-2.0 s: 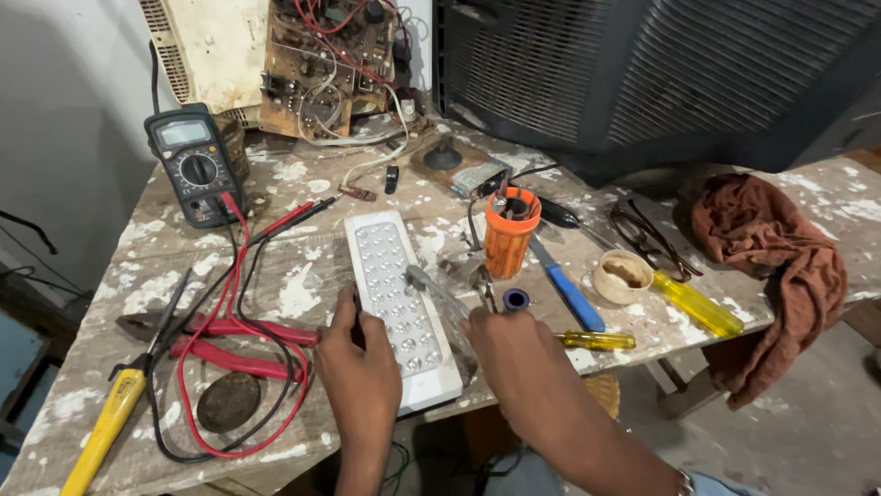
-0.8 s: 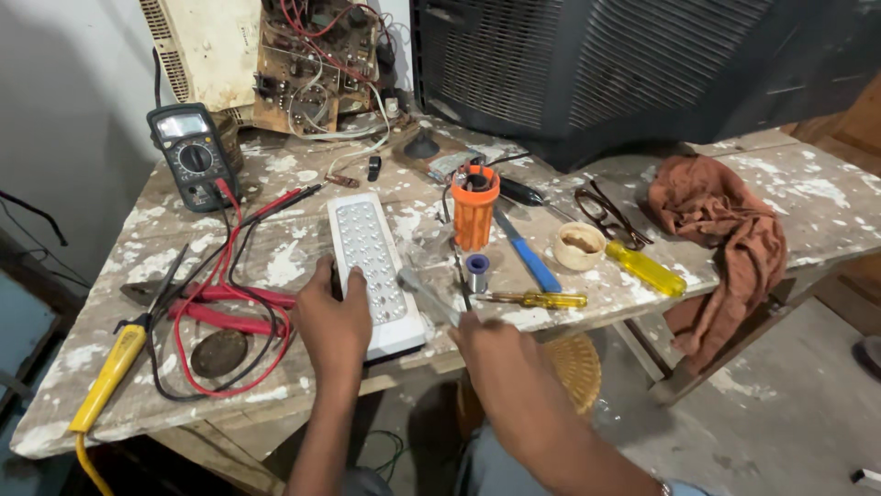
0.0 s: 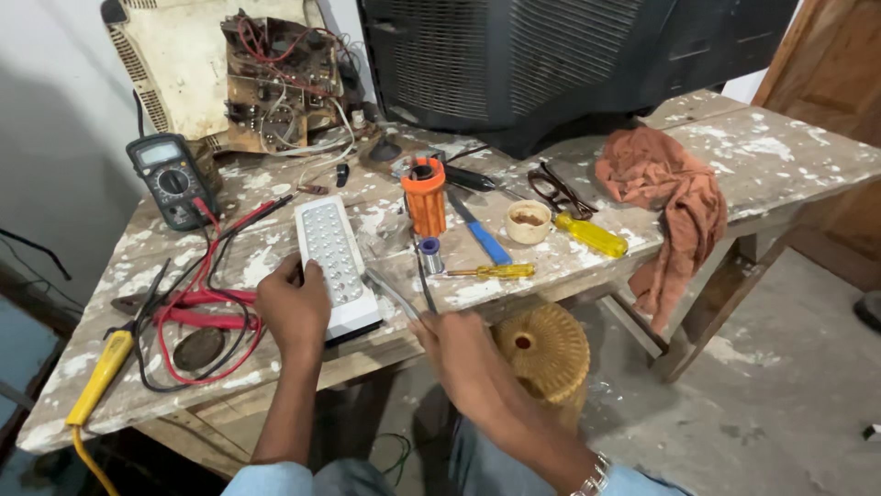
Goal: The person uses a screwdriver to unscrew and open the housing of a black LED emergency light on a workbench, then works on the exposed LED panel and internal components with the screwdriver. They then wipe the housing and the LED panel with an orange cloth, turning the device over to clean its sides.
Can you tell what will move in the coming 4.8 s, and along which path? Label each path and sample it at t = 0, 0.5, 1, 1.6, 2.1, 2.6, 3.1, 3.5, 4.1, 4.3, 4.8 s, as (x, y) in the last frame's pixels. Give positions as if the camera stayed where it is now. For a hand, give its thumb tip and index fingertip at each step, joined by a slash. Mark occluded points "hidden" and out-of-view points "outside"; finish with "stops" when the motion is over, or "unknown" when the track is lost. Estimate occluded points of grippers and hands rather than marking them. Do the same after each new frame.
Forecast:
grey toothbrush: (395, 296) (396, 309) (371, 273) (381, 266) (376, 299) (372, 306) (345, 226) (357, 156) (379, 210) (376, 212) (359, 210)
left hand: (310, 264)/(304, 255) (308, 265)/(301, 256) (309, 264)/(303, 253) (322, 258)/(313, 248) (314, 259)/(311, 247) (309, 246)/(321, 249) (309, 222)/(311, 208) (322, 238)/(327, 227) (344, 258)/(338, 251) (340, 258)/(335, 251) (363, 253)/(354, 245)
right hand: (415, 324)/(428, 338) (417, 344)/(427, 357) (382, 291)/(395, 309) (390, 291)/(406, 304) (397, 335)/(413, 345) (418, 352)/(417, 341) (372, 244)/(390, 259) (382, 169)/(387, 163) (402, 201)/(400, 198) (394, 200)/(396, 198) (458, 142)/(449, 131)

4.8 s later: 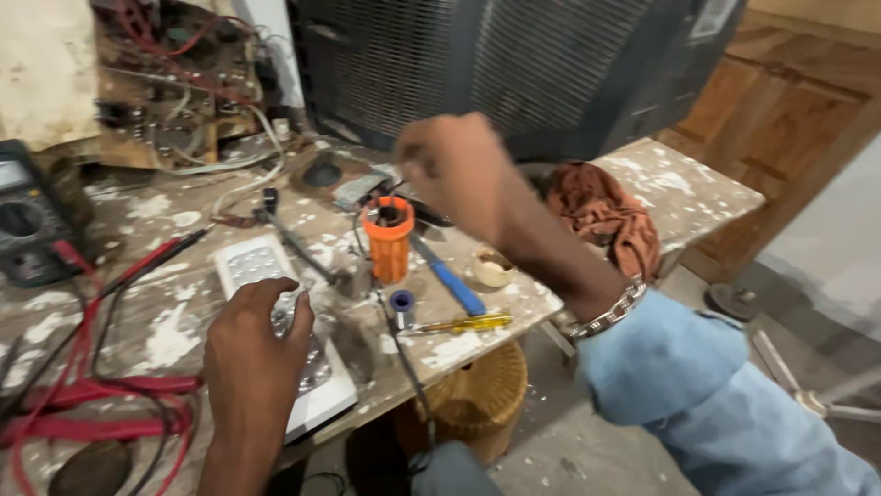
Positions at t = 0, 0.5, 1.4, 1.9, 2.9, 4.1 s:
black and white LED emergency light: (286, 331) (286, 331) (286, 331) (286, 331) (287, 316) (304, 335)
orange cloth: (608, 218) (583, 217) (619, 185) (605, 159) (314, 350) (267, 253)
left hand: (302, 297)/(290, 286) (425, 286)/(416, 259) (565, 277)/(543, 192) (565, 194)/(568, 171) (353, 407)/(251, 287) (373, 409)/(240, 303)
right hand: (415, 173)/(404, 161) (580, 231)/(589, 193) (639, 181)/(642, 162) (606, 196)/(626, 83) (358, 393)/(297, 358) (299, 259)/(262, 241)

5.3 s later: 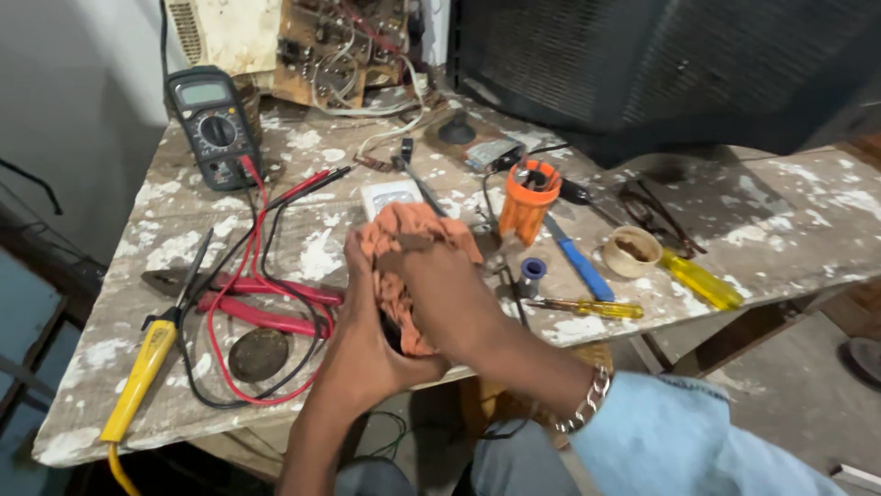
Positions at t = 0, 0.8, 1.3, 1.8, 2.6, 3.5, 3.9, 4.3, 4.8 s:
black and white LED emergency light: (406, 262) (424, 281) (398, 258) (405, 253) (410, 243) (364, 242) (371, 237) (370, 235) (381, 223)
orange cloth: (413, 262) (384, 192) (400, 229) (411, 272) (426, 252) (518, 101) (362, 262) (369, 216) (379, 253)
left hand: (448, 362)/(340, 233) (475, 371)/(359, 235) (456, 350)/(335, 222) (448, 346)/(343, 220) (488, 327)/(378, 248) (390, 304)/(296, 276) (365, 301)/(329, 269) (369, 310)/(322, 272) (363, 308)/(327, 261)
right hand: (412, 294)/(384, 267) (383, 216)/(374, 200) (401, 280)/(389, 260) (437, 293)/(404, 267) (450, 269)/(431, 232) (542, 141)/(525, 105) (413, 293)/(359, 267) (396, 251)/(367, 220) (427, 302)/(378, 288)

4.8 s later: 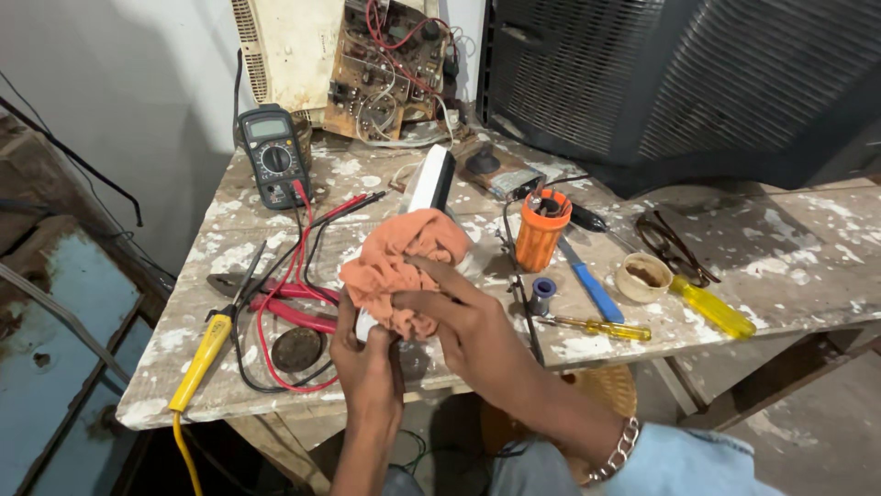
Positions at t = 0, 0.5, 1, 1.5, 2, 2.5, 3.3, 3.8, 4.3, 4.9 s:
black and white LED emergency light: (409, 241) (414, 265) (412, 236) (416, 249) (418, 247) (435, 271) (438, 273) (447, 257) (442, 242) (449, 253)
orange cloth: (406, 269) (449, 180) (420, 232) (440, 204) (452, 143) (425, 145) (422, 177) (426, 130) (438, 89) (448, 123)
left hand: (389, 320)/(360, 275) (401, 334)/(370, 282) (384, 328)/(361, 280) (394, 340)/(367, 278) (405, 345)/(377, 279) (462, 331)/(422, 256) (463, 280)/(443, 259) (485, 284)/(450, 258) (476, 293)/(441, 257) (478, 311)/(451, 261)
right hand: (447, 316)/(403, 300) (476, 212)/(444, 188) (404, 302)/(406, 269) (434, 237)/(435, 191) (451, 140)/(451, 105) (435, 166)/(424, 110) (398, 272)/(398, 217) (410, 153)/(437, 107) (420, 79)/(437, 62) (423, 134)/(427, 130)

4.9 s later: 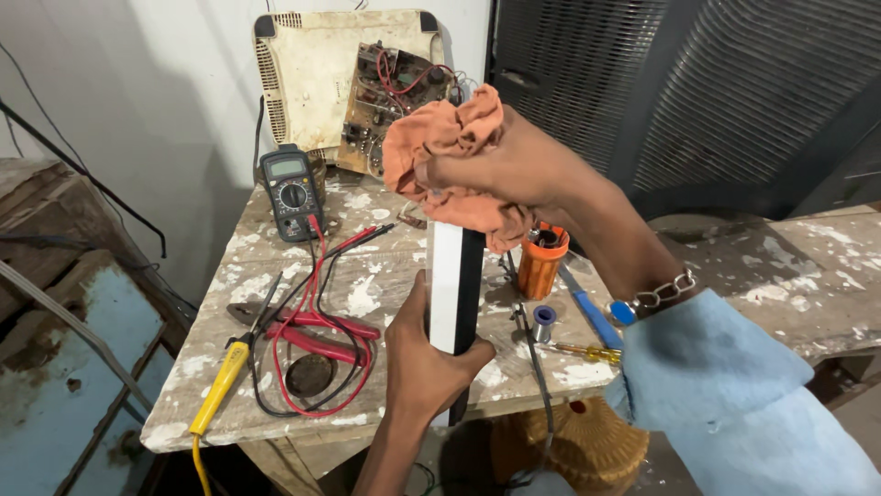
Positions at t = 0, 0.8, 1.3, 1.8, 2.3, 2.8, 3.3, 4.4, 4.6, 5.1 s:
black and white LED emergency light: (454, 282) (463, 281) (464, 288) (450, 279) (426, 269) (448, 268) (425, 271) (349, 280) (360, 286) (394, 292)
orange cloth: (452, 163) (449, 185) (498, 168) (504, 172) (484, 291) (493, 305) (472, 190) (448, 347) (450, 342) (431, 289)
left hand: (482, 338)/(456, 290) (484, 343)/(458, 283) (485, 345)/(475, 287) (475, 289)/(453, 274) (440, 270)/(426, 262) (459, 271)/(440, 262) (438, 277)/(426, 257) (314, 286)/(346, 261) (330, 275)/(363, 269) (365, 270)/(397, 252)
right hand: (428, 173)/(432, 168) (460, 185)/(449, 168) (498, 172)/(477, 165) (489, 158)/(489, 142) (486, 272)/(475, 255) (497, 281)/(487, 269) (474, 193)/(467, 197) (415, 366)/(439, 305) (422, 364)/(445, 303) (413, 305)/(417, 262)

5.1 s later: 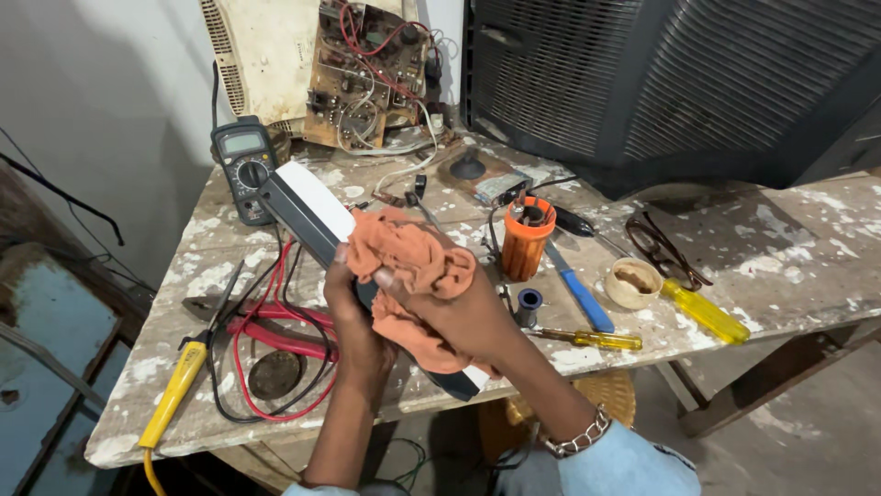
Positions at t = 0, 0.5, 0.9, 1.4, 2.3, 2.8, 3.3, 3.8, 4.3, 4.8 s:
black and white LED emergency light: (372, 276) (337, 268) (364, 275) (410, 323) (360, 293) (380, 273) (371, 260) (391, 249) (383, 246) (428, 299)
orange cloth: (410, 273) (437, 335) (406, 337) (396, 217) (415, 303) (382, 348) (419, 335) (482, 286) (421, 312) (436, 210)
left hand: (338, 254)/(374, 233) (293, 239)/(353, 219) (303, 232)/(369, 203) (355, 252)/(401, 244) (298, 233)/(325, 243) (331, 216)/(403, 189) (314, 224)/(387, 220) (345, 238)/(390, 216) (331, 220)/(417, 200) (387, 266)/(435, 257)
right hand: (391, 291)/(394, 244) (439, 371)/(444, 316) (409, 387)/(401, 348) (387, 221)/(386, 173) (410, 309)/(400, 276) (364, 418)/(364, 335) (412, 390)/(405, 283) (453, 303)/(451, 275) (409, 348)/(408, 273) (391, 258)/(382, 192)

